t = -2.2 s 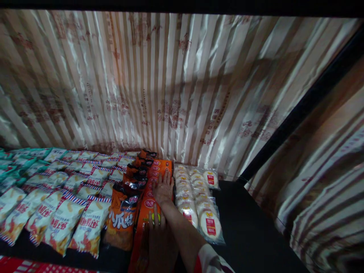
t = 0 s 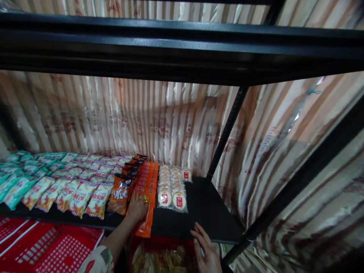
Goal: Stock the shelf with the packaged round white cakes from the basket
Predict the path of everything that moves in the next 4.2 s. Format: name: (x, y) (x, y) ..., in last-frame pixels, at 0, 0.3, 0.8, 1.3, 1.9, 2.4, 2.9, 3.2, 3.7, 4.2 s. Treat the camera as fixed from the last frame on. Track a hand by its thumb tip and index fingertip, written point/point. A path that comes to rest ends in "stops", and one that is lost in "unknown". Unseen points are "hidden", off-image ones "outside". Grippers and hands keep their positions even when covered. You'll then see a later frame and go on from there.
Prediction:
left hand: (146, 202)/(143, 195) (146, 204)/(143, 196) (144, 197)/(144, 189) (144, 197)/(144, 188) (178, 205)/(179, 191) (189, 209)/(187, 196) (187, 206)/(186, 194) (185, 205)/(184, 193) (183, 208)/(184, 195) (183, 208)/(184, 195)
right hand: (194, 239)/(189, 232) (182, 241)/(176, 235) (156, 220)/(150, 217) (159, 210)/(154, 206) (180, 185)/(178, 178) (173, 181)/(174, 173) (172, 181)/(173, 173) (170, 180)/(171, 172) (170, 179)/(171, 172) (170, 175)/(172, 169)

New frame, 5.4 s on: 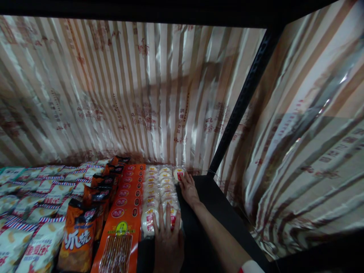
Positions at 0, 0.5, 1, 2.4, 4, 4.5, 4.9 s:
right hand: (181, 182)/(180, 175) (181, 182)/(179, 175) (188, 198)/(184, 189) outside unknown

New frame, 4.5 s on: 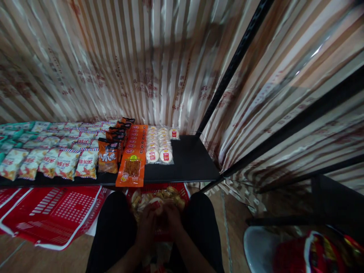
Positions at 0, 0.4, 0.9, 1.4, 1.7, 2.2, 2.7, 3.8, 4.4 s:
round white cake in clear wrapper with red label: (156, 203) (159, 206) (162, 210) (168, 201) (171, 192) (178, 183) (185, 166) (183, 150) (180, 143)
left hand: (155, 217)/(158, 213) (156, 214)/(157, 207) (156, 209)/(156, 200) (165, 202)/(164, 201) (167, 192)/(167, 192) (172, 185)/(174, 183) (178, 171)/(180, 168) (184, 156)/(184, 154) (182, 148)/(181, 145)
right hand: (164, 205)/(165, 204) (166, 204)/(167, 202) (167, 204)/(167, 201) (174, 195)/(172, 194) (178, 193)/(174, 191) (186, 183)/(182, 182) (192, 166)/(189, 165) (189, 151)/(187, 152) (187, 144)/(184, 145)

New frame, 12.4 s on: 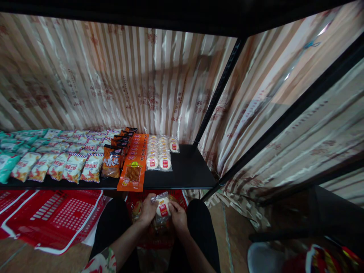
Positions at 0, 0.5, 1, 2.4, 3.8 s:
round white cake in clear wrapper with red label: (163, 208) (167, 200) (175, 186) (180, 156) (176, 149)
right hand: (169, 203)/(167, 202) (174, 197)/(172, 196) (182, 185)/(180, 183) (185, 157)/(184, 157) (181, 150)/(180, 149)

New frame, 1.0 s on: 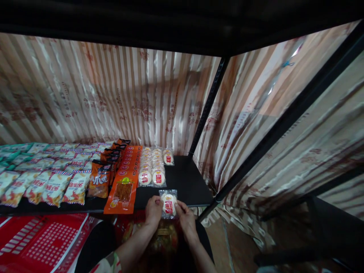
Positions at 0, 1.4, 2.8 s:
round white cake in clear wrapper with red label: (168, 205) (174, 169) (170, 161)
right hand: (175, 203)/(173, 201) (179, 170)/(177, 170) (175, 163)/(174, 161)

